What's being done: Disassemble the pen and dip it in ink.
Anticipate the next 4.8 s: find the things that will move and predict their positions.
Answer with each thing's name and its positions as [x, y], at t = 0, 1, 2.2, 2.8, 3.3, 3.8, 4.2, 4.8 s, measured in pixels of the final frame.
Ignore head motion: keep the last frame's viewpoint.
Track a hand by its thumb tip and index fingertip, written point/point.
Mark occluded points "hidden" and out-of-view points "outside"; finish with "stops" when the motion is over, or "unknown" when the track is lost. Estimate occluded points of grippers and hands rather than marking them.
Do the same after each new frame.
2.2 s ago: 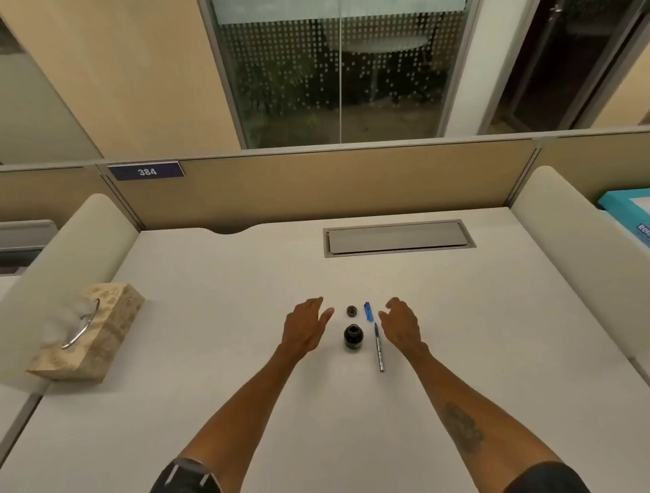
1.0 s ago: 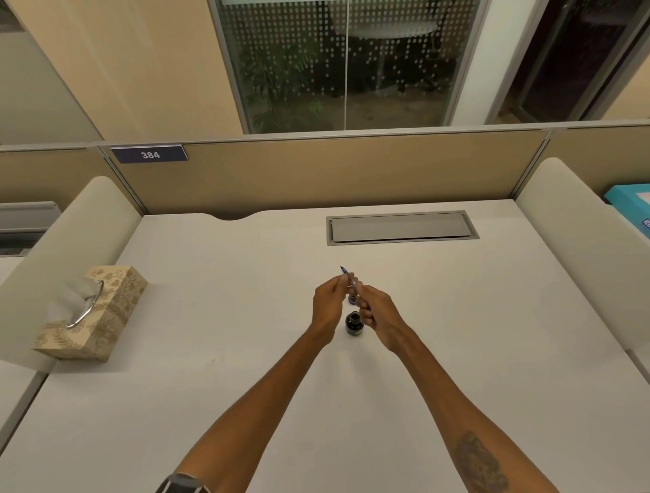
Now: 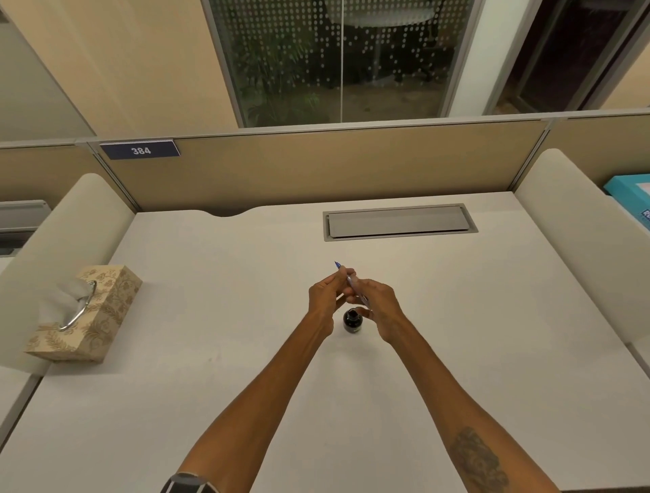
pen nib section with ink converter: [344, 273] [342, 274] [334, 270] [352, 278] [369, 288] [363, 303] [358, 305] [356, 307]
translucent blue pen barrel: [361, 296] [358, 300] [374, 315] [387, 314] [402, 281] [383, 291] [373, 294] [370, 294]
left hand: [344, 271]/[352, 275] [341, 270]/[350, 276] [324, 261]/[334, 263] [342, 278]/[350, 275] [329, 297]/[328, 290] [354, 323]/[349, 304] [355, 319]/[351, 304] [354, 312]/[352, 305]
right hand: [355, 276]/[347, 285] [350, 280]/[343, 285] [365, 295]/[352, 297] [373, 287]/[370, 289] [389, 280]/[384, 280] [370, 294]/[368, 296] [362, 295]/[361, 299] [360, 292]/[361, 296]

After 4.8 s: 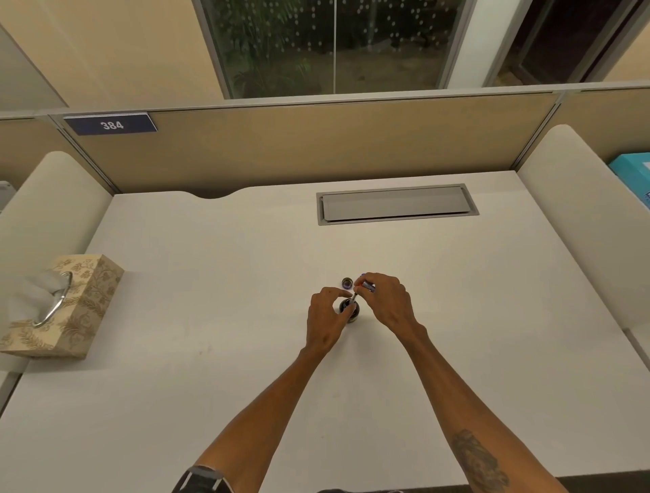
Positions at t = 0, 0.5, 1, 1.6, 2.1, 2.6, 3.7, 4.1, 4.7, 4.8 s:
right hand: [357, 284]/[359, 287] [358, 286]/[358, 287] [354, 282]/[371, 294] [361, 286]/[364, 286] [353, 282]/[366, 290] [356, 287]/[363, 287] stops

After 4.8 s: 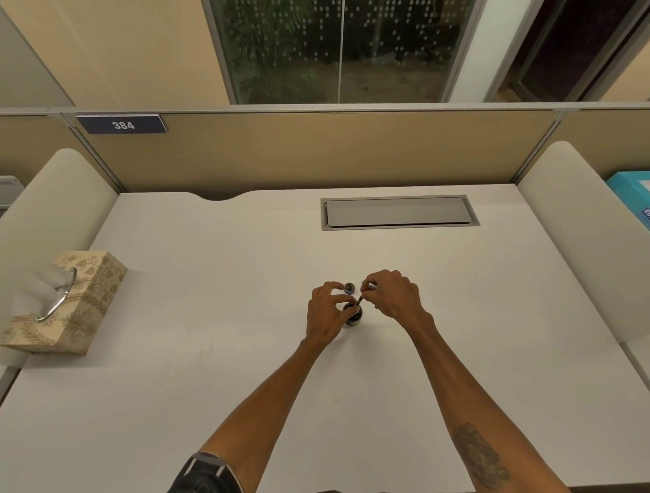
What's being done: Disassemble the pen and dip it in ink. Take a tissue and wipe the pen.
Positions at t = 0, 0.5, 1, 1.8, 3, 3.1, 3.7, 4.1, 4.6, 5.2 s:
pen nib section with ink converter: [360, 300] [359, 301] [359, 301] [365, 299] [364, 276] [360, 275] [333, 280] [294, 284] [179, 309] [69, 337]
translucent blue pen barrel: [372, 285] [372, 285] [373, 285] [387, 283] [401, 315] [395, 314] [375, 315] [350, 285] [245, 284] [119, 286]
left hand: [357, 307]/[355, 303] [357, 307]/[355, 303] [357, 307]/[354, 299] [338, 306]/[334, 292] [342, 294]/[343, 290] [346, 288]/[347, 282] [329, 274]/[332, 270] [290, 272]/[291, 271] [176, 296]/[181, 295] [61, 323]/[69, 321]
right hand: [365, 291]/[365, 290] [364, 291]/[366, 292] [366, 291]/[364, 295] [380, 287]/[375, 294] [385, 290]/[382, 290] [378, 291]/[373, 289] [359, 294]/[352, 294] [346, 264]/[331, 263] [228, 272]/[220, 278] [108, 290]/[102, 290]

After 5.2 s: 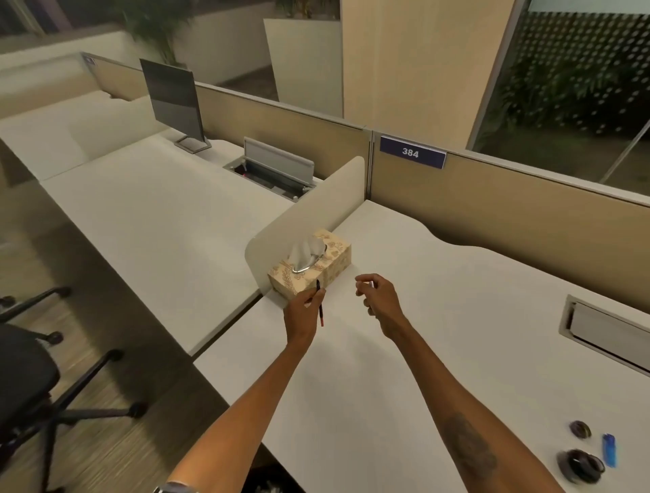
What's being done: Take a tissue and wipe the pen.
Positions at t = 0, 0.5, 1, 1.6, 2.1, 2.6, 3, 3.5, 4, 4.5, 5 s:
pen nib section with ink converter: [320, 303] [305, 274] [302, 277] [304, 278] [305, 281] [308, 282] [310, 283] [367, 282] [424, 301] [505, 330] [582, 351]
translucent blue pen barrel: [370, 286] [339, 250] [331, 244] [321, 237] [331, 236] [339, 222] [385, 220] [426, 244] [481, 291] [559, 337] [648, 378]
white tissue: [305, 252] [305, 252] [302, 252] [305, 249] [308, 244] [307, 232] [339, 223] [384, 261] [437, 296] [514, 332] [594, 390]
left hand: [322, 291]/[323, 291] [307, 274]/[308, 279] [304, 278]/[304, 280] [306, 279]/[306, 280] [307, 281]/[309, 279] [308, 284]/[309, 283] [312, 285]/[314, 279] [373, 285]/[373, 275] [425, 287]/[425, 280] [495, 309]/[518, 313] [586, 354]/[585, 345]
right hand: [362, 285]/[357, 282] [327, 257]/[333, 243] [300, 254]/[312, 237] [316, 233]/[315, 236] [325, 230]/[323, 236] [329, 216]/[329, 221] [372, 214]/[372, 226] [409, 238]/[412, 236] [451, 288]/[461, 263] [531, 320]/[531, 316] [609, 356]/[606, 353]

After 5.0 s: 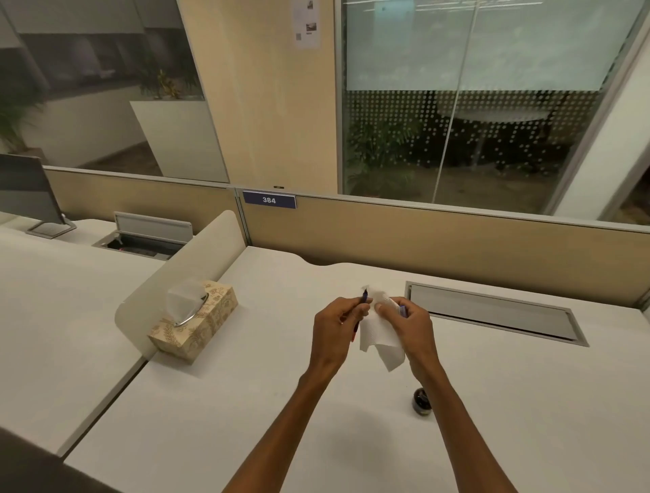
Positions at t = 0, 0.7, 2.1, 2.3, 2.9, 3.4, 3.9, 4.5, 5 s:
pen nib section with ink converter: [362, 305] [397, 331] [406, 328] [409, 333] [412, 315] [408, 310] stops
translucent blue pen barrel: [403, 310] hidden [452, 308] [468, 299] [472, 312] [471, 299] [460, 299] [462, 303] [462, 297]
white tissue: [382, 330] [424, 340] [436, 322] [444, 305] [435, 302] [430, 292] [427, 299] [428, 302] [433, 294]
left hand: [362, 306]/[364, 301] [399, 316]/[407, 318] [416, 309]/[421, 311] [414, 317]/[419, 318] [411, 302]/[416, 300] [411, 296]/[415, 292] [414, 295]/[416, 293] [412, 298]/[407, 293] [411, 297]/[409, 293]
right hand: [380, 303]/[384, 303] [426, 319]/[416, 316] [434, 295]/[417, 288] [455, 285]/[436, 280] [450, 293]/[443, 290] [431, 295]/[426, 285] [427, 294]/[421, 289] [430, 301]/[425, 296] [434, 288]/[437, 282]

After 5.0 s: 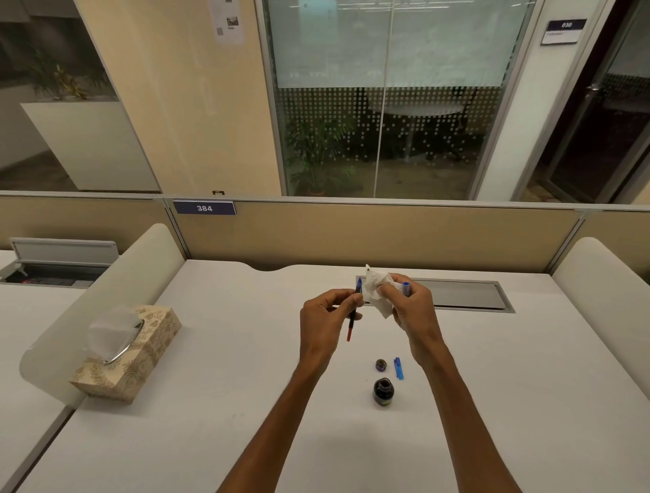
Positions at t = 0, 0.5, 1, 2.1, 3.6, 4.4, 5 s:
pen nib section with ink converter: [353, 310] [355, 310] [352, 308] [348, 300] [361, 306] [338, 286] [339, 280]
translucent blue pen barrel: [405, 290] [394, 294] [392, 293] [410, 290] [402, 292] [377, 313] [367, 296]
white tissue: [378, 290] [374, 294] [371, 294] [370, 286] [359, 298] [341, 283] [347, 284]
left hand: [358, 296]/[356, 292] [357, 293]/[361, 291] [357, 294]/[352, 291] [345, 286]/[352, 284] [355, 290]/[361, 287] [329, 278]/[333, 276] [333, 278]/[337, 276]
right hand: [379, 284]/[380, 278] [369, 290]/[371, 284] [366, 291]/[371, 287] [372, 289]/[380, 276] [369, 293]/[370, 288] [369, 306]/[371, 291] [366, 300]/[369, 291]

